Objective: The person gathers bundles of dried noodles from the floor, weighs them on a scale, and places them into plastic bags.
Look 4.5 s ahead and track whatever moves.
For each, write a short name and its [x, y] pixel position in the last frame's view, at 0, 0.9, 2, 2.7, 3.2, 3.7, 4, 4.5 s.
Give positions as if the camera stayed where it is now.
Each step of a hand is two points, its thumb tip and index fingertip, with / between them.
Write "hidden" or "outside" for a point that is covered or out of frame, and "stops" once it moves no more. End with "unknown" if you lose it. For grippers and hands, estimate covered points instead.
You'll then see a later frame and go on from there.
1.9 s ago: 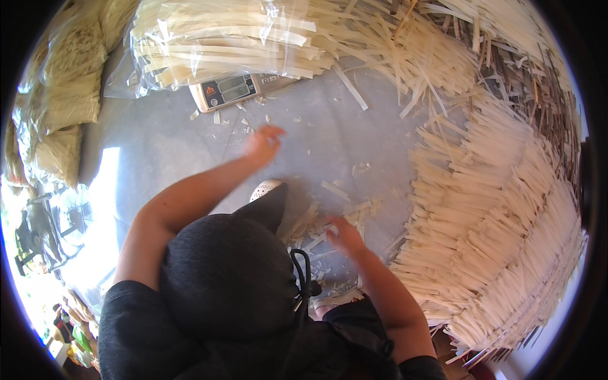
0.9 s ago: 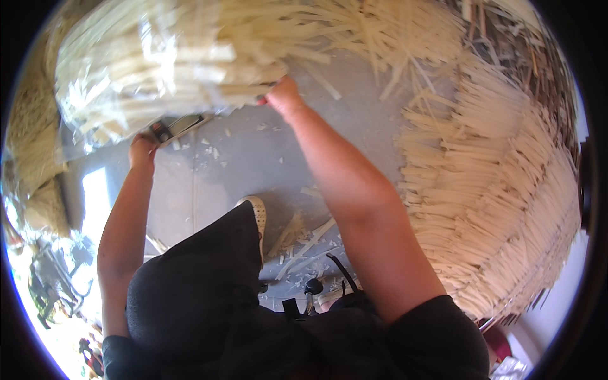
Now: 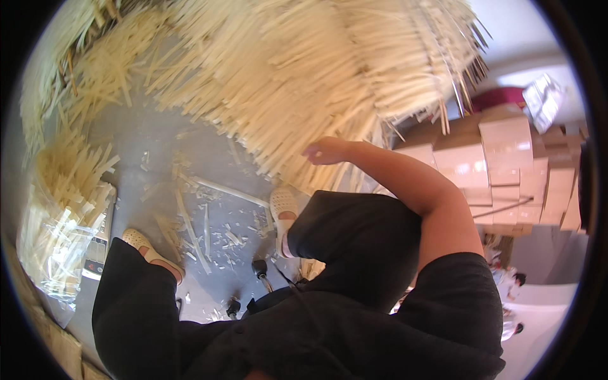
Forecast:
bamboo drying stick: hidden [366, 55] [425, 69] [325, 161] [279, 154] [292, 138] [290, 152] [293, 167]
large bundle of dried noodles: hidden [313, 85] [358, 82] [323, 174] [317, 175] [300, 157] [307, 169] [303, 173]
left hand: [124, 258]/[125, 252] [234, 201]/[234, 184] [232, 111]/[236, 87] [266, 146]/[272, 136] [242, 139]/[231, 116] [145, 83]/[157, 84] [111, 108]/[131, 106] [175, 134]/[194, 131]
right hand: [310, 165]/[300, 159] [379, 150]/[374, 146] [425, 177]/[427, 176] [414, 208]/[409, 204] [408, 186]/[398, 189] [412, 189]/[404, 190] [429, 186]/[415, 179] [398, 179]/[382, 173]

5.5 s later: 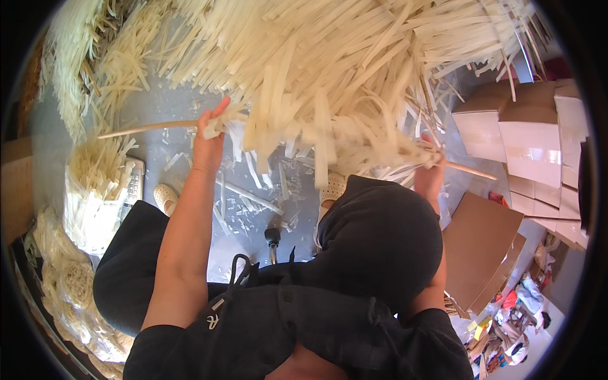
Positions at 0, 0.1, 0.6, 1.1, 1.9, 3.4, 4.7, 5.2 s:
bamboo drying stick: [304, 128] [301, 125] [264, 84] [294, 80] [271, 106] [429, 201] [419, 281] hidden
large bundle of dried noodles: [318, 133] [315, 133] [274, 131] [281, 114] [252, 115] [236, 151] [242, 160] [242, 160]
left hand: [204, 112]/[224, 103] [212, 106]/[236, 97] [168, 48]/[195, 69] [215, 60]/[217, 72] [336, 151]/[336, 141] [286, 145]/[291, 136] [221, 173]/[244, 133] [199, 131]/[186, 122]
right hand: [441, 147]/[425, 134] [439, 147]/[422, 132] [394, 126]/[347, 128] [367, 99]/[345, 101] [339, 154]/[345, 169] [501, 241]/[503, 248] [423, 294]/[428, 288] [269, 142]/[270, 135]

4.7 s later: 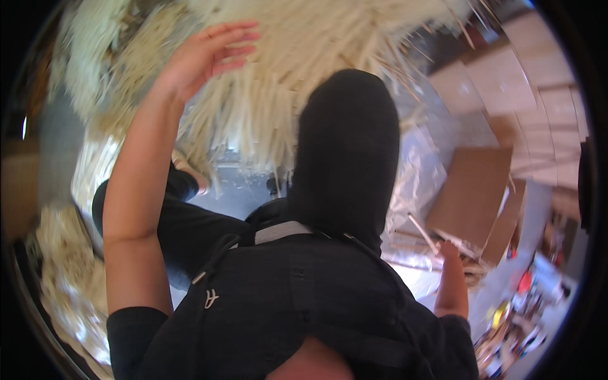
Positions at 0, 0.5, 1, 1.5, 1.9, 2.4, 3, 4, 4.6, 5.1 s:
large bundle of dried noodles: [247, 123] [247, 123] [249, 119] [247, 122] [248, 128] [244, 138] [174, 109] [183, 102] [152, 102] [142, 69]
left hand: [240, 38]/[253, 32] [210, 102]/[198, 98] [247, 112]/[242, 110] [242, 126]/[217, 127] [242, 130]/[218, 131] [245, 138]/[236, 135] [171, 84]/[184, 78] [167, 86]/[205, 73] [148, 72]/[171, 62] [144, 39]/[139, 43]
right hand: [436, 252]/[439, 246] [267, 60]/[268, 65] [242, 116]/[253, 110] [191, 78]/[194, 67] [218, 86]/[221, 79] [238, 130]/[254, 126] [163, 91]/[178, 82] outside [150, 88]/[170, 57] [165, 63]/[170, 40]

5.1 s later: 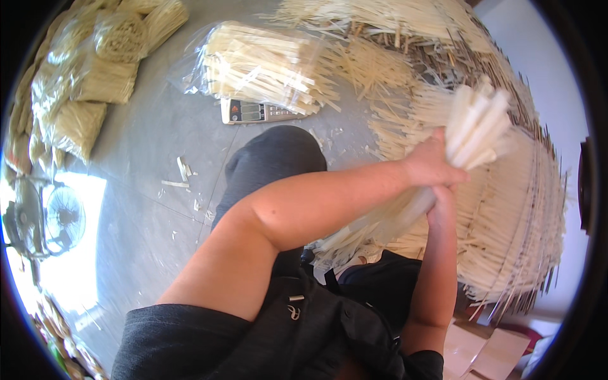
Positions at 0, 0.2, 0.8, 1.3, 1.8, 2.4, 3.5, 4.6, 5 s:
clear plastic bag of noodles: [261, 66] [261, 66] [261, 66] [261, 66] [261, 66] [261, 66] [251, 69] [246, 71] [253, 84]
large bundle of dried noodles: [437, 171] [442, 166] [407, 138] [385, 127] [349, 91] [301, 93] [345, 92] [305, 86] [324, 174]
left hand: [463, 178]/[442, 136] [465, 177]/[445, 131] [426, 143]/[405, 114] [325, 61]/[312, 48] [309, 81]/[304, 66] [293, 63]/[299, 60] [300, 82]/[291, 68] [269, 59]/[267, 58] [277, 62]/[274, 58]
right hand: [429, 174]/[438, 158] [436, 169]/[443, 154] [398, 134]/[399, 123] [387, 121]/[377, 115] [346, 95]/[342, 87] [284, 101]/[300, 85] [328, 103]/[333, 97] [325, 114]/[329, 88] [329, 189]/[341, 171]

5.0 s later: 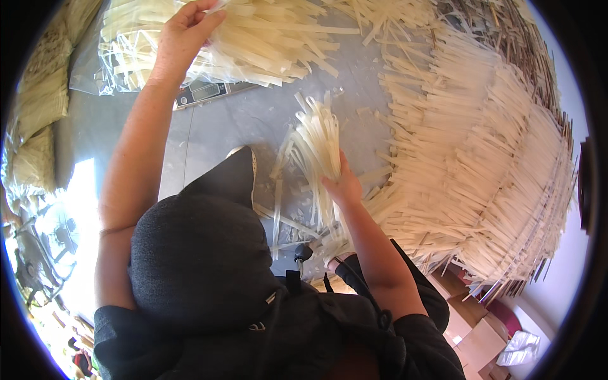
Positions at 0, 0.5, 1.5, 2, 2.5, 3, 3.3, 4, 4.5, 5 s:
clear plastic bag of noodles: [204, 43] [213, 43] [186, 26] [176, 29] [172, 26] [173, 28] [175, 26] [170, 24] [183, 25] [196, 29]
large bundle of dried noodles: [321, 157] [340, 154] [369, 52] [287, 50] [330, 42] [304, 35] [298, 30] [288, 46] [284, 32] [280, 44]
left hand: [222, 13]/[219, 6] [244, 29]/[233, 7] [237, 21]/[228, 13] [199, 9]/[193, 15] [204, 16]/[197, 16] [201, 48]/[191, 44] [204, 52]/[195, 48] [210, 51]/[199, 48] [140, 10]/[134, 9] [167, 9]/outside
right hand: [328, 178]/[343, 151] [343, 175]/[351, 152] [337, 80]/[344, 58] [316, 74]/[288, 24] [336, 42]/[281, 1] [323, 44]/[292, 1] [313, 44]/outside [288, 58]/[265, 22] [295, 42]/[265, 3] [301, 58]/[272, 13]

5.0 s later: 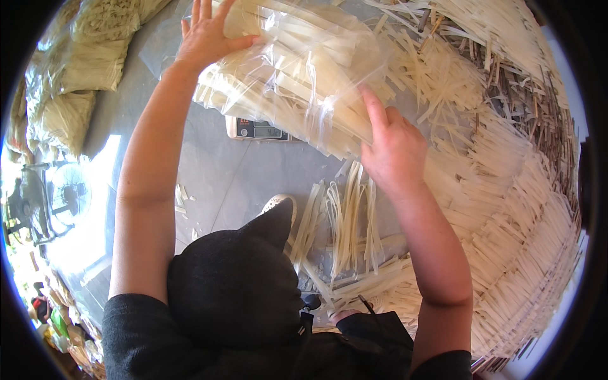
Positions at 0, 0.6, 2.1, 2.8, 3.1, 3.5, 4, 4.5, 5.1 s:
clear plastic bag of noodles: [280, 71] [282, 65] [275, 68] [282, 96] stops
large bundle of dried noodles: [351, 112] [354, 104] [330, 99] stops
small bunch of dried noodles: [347, 220] [347, 220] [347, 220] [347, 220] [347, 220] [347, 215] [351, 216] [361, 237] [387, 242]
left hand: [257, 37]/outside [300, 76]/[313, 41] [308, 97]/[332, 74] [321, 220]/[335, 215] [299, 217]/[302, 212] [306, 212]/[307, 205] [320, 210]/[310, 187] [355, 253]/[357, 251] [392, 226]/[393, 219]
right hand: [376, 141]/[366, 92] [348, 107]/[340, 68] [395, 141]/[407, 112] [400, 196]/[393, 187] [347, 218]/[359, 205] [331, 235]/[354, 213] [334, 229]/[344, 216] [383, 242]/[377, 235] [390, 190]/[402, 154]

